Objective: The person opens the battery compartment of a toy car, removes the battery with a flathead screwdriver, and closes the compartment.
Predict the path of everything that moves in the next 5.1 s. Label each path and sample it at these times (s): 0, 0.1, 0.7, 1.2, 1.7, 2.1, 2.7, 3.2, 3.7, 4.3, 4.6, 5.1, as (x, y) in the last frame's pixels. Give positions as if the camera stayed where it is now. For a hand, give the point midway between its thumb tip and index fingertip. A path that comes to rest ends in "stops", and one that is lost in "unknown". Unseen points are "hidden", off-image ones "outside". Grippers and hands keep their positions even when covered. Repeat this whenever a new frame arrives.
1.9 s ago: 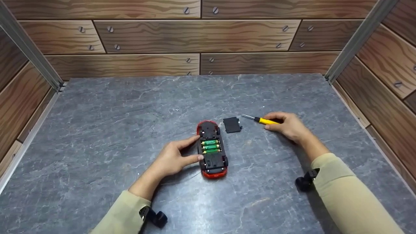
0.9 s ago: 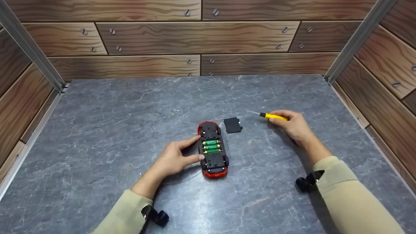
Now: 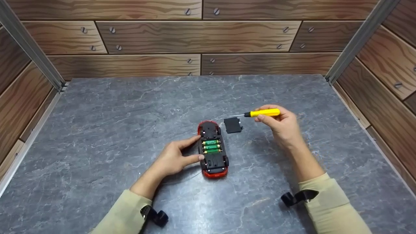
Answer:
yellow-handled screwdriver: (255, 114) (252, 114) (239, 122) (236, 125) (235, 127) (234, 127) (234, 128) (236, 128) (239, 129) stops
right hand: (263, 117) (261, 117) (246, 122) (243, 125) (240, 127) (239, 128) (240, 128) (241, 129) (247, 129) (250, 128) stops

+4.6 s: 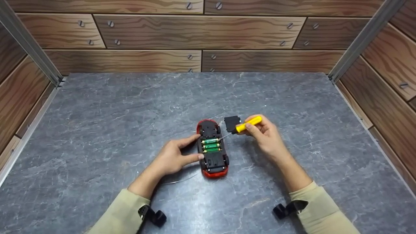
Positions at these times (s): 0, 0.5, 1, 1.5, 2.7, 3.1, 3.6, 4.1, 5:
right hand: (251, 127) (251, 127) (251, 127) (251, 126) (248, 128) (243, 133) (240, 133) (242, 133) (243, 133)

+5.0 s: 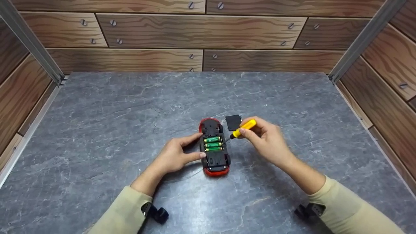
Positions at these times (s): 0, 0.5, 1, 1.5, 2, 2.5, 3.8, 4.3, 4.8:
right hand: (245, 132) (247, 133) (249, 133) (251, 133) (252, 132) (254, 131) stops

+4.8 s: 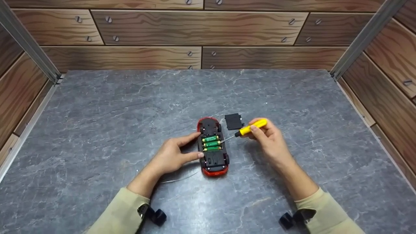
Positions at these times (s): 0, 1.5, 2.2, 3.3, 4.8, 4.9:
right hand: (255, 129) (255, 129) (247, 135) (255, 130) stops

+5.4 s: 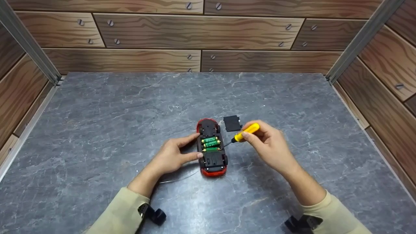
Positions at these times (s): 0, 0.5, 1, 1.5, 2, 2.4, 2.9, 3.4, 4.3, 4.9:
yellow-handled screwdriver: (241, 135) (238, 136) (234, 135) (231, 135) (234, 135) (236, 134) (239, 135) (242, 135) stops
right hand: (247, 135) (243, 136) (238, 135) (236, 136) (239, 135) (242, 133) (246, 133) (249, 134) stops

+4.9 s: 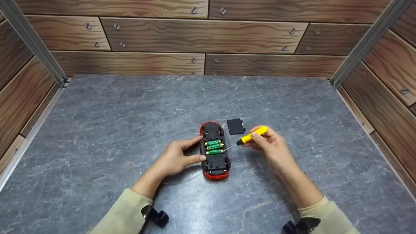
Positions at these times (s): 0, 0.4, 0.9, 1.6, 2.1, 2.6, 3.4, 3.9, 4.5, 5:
yellow-handled screwdriver: (247, 138) (249, 136) (263, 123) (269, 111) (265, 117) (264, 119) stops
right hand: (256, 137) (258, 134) (272, 123) (278, 116) (274, 120) (274, 124) (274, 122) (275, 115) (237, 134) (228, 142)

